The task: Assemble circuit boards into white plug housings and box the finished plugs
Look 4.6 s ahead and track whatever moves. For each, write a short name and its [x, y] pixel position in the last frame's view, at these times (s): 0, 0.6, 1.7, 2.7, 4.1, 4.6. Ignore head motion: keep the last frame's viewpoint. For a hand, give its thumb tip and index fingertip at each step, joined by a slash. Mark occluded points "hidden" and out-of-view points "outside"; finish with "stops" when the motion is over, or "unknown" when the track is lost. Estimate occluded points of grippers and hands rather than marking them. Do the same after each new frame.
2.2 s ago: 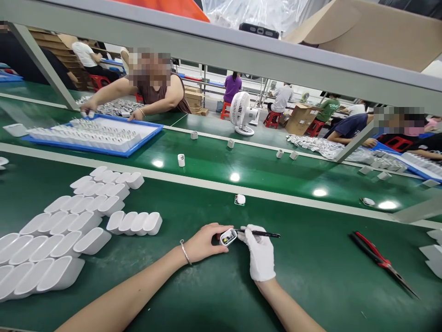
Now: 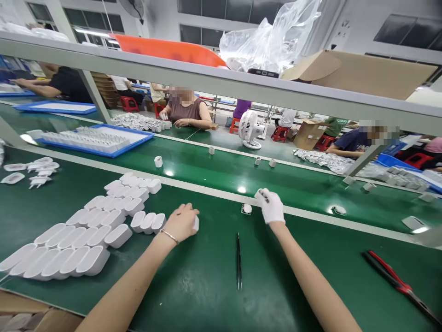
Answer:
white plug housing with circuit board: [261, 196] [150, 162] stops
white plug housing: [195, 223] [224, 226] [227, 234] [230, 233] stops
circuit board with white cap: [247, 209] [246, 218] [234, 237] [232, 234] [232, 240] [232, 238]
black tweezers: [239, 260] [239, 260] [239, 260] [239, 260] [251, 227] [251, 226]
left hand: [192, 229]/[198, 216] [228, 237]/[230, 217] [223, 240]/[237, 220] [227, 241]/[237, 218] [230, 249]/[241, 233] [231, 247]/[242, 236]
right hand: [257, 197]/[256, 198] [248, 224]/[247, 214] [239, 245]/[238, 236] [239, 249]/[233, 234] [247, 231]/[248, 233] [241, 231]/[245, 234]

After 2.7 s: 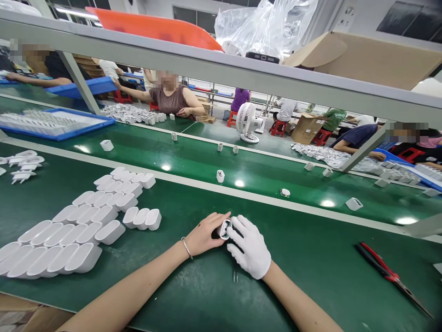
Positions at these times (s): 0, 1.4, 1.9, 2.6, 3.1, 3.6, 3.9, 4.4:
white plug housing: [225, 230] [226, 231] [226, 229] [224, 229] [246, 200] [249, 185] [236, 179] [236, 179]
white plug housing: [153, 219] [153, 219] [153, 219] [153, 219] [184, 215] [210, 211] [212, 211] [214, 214]
circuit board with white cap: [285, 193] [285, 193] [285, 193] [285, 193] [285, 193] [285, 193] [285, 193] [231, 201]
black tweezers: [234, 273] [248, 224] [247, 224] [249, 266] stops
left hand: [223, 237]/[233, 214] [227, 244]/[238, 228] [228, 242]/[238, 231] [222, 243]/[231, 224] [155, 214]/[163, 214] [215, 218]/[211, 200] [217, 221]/[215, 203] [219, 224]/[221, 204]
right hand: [235, 244]/[229, 229] [243, 226]/[245, 228] [238, 226]/[242, 229] [232, 240]/[233, 223] [254, 196]/[250, 198] [253, 186]/[253, 183] [222, 181]/[225, 170] [229, 204]/[233, 194]

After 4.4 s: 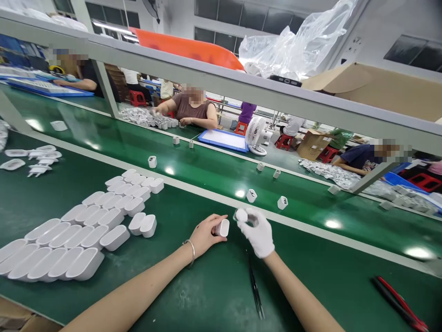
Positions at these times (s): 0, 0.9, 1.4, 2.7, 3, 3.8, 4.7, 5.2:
white plug housing: [222, 228] [229, 247] [230, 247] [237, 258] [237, 260] [236, 254] stops
circuit board with white cap: [241, 216] [260, 245] [262, 247] [297, 258] [289, 259] [250, 252] stops
black tweezers: [255, 288] [255, 288] [255, 288] [255, 288] [255, 288] [262, 241] [262, 243] [268, 247]
left hand: [226, 240]/[229, 217] [226, 250]/[239, 237] [225, 252]/[239, 238] [235, 263]/[244, 247] [238, 270]/[245, 250] [232, 269]/[242, 247] [235, 270]/[240, 253] [235, 272]/[242, 252]
right hand: [238, 219]/[242, 208] [240, 260]/[239, 248] [239, 260]/[235, 249] [247, 255]/[238, 238] [243, 256]/[236, 245] [263, 236]/[259, 238] [254, 239]/[256, 241] [261, 241]/[261, 243]

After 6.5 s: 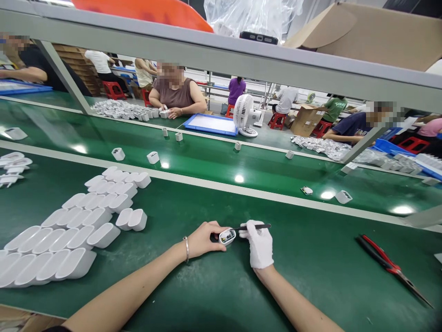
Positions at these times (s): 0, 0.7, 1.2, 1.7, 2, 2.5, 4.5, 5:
white plug housing: [227, 236] [227, 237] [226, 237] [227, 237] [228, 238] [228, 237] [235, 224] [248, 220]
left hand: [227, 251]/[233, 232] [227, 253]/[233, 232] [227, 253]/[233, 232] [228, 253]/[234, 233] [227, 252]/[233, 234] [228, 252]/[233, 235] [138, 227]/[155, 202] [140, 227]/[156, 203]
right hand: [247, 222]/[248, 224] [250, 222]/[250, 224] [247, 222]/[248, 224] [242, 218]/[244, 220] [247, 216]/[247, 218] [244, 218]/[246, 220] [238, 216]/[233, 214] [250, 207]/[243, 207]

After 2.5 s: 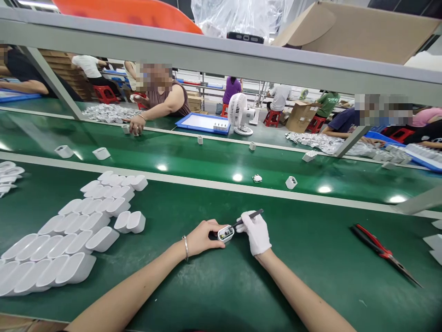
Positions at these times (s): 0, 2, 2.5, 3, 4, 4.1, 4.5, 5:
white plug housing: [226, 233] [224, 227] [239, 218] [256, 200] [255, 253] [253, 250] [249, 248] [245, 247]
black tweezers: [248, 218] hidden hidden [260, 235] stops
left hand: [227, 248]/[231, 232] [137, 229]/[153, 203] [139, 228]/[154, 205] [183, 206]/[188, 192] [243, 230]/[239, 218] [242, 231]/[237, 220] [240, 233]/[241, 230] [242, 241]/[236, 237]
right hand: [241, 214]/[243, 216] [235, 212]/[231, 211] [246, 203]/[240, 204] [257, 195]/[256, 196] [243, 220]/[237, 225] [244, 223]/[238, 226] [242, 230]/[237, 229] [243, 237]/[236, 231]

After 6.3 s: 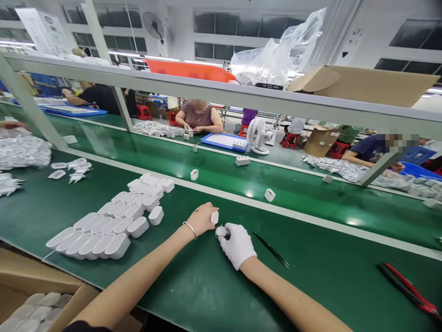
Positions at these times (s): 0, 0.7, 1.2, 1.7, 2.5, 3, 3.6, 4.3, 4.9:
white plug housing: [215, 218] [225, 224] [234, 235] [236, 235] [231, 238] [236, 243] [236, 244] [233, 237] [261, 200]
circuit board with white cap: [221, 231] [246, 236] [239, 240] [238, 239] [231, 239] [237, 243] [237, 244] [234, 236] hidden
black tweezers: [271, 249] [271, 249] [271, 249] [271, 249] [267, 234] [260, 237] [260, 239] [262, 262] [253, 262]
left hand: [213, 227]/[218, 210] [230, 227]/[230, 222] [233, 237]/[242, 215] [235, 235]/[243, 216] [240, 241]/[246, 224] [242, 248]/[246, 229] [243, 250]/[246, 231] [240, 240]/[242, 215] [197, 207]/[198, 196]
right hand: [223, 237]/[224, 235] [243, 241]/[248, 232] [242, 250]/[243, 236] [240, 249]/[241, 233] [260, 235]/[260, 238] [257, 231]/[256, 234] [254, 233]/[254, 236] [258, 248]/[263, 254] [259, 202]/[259, 203]

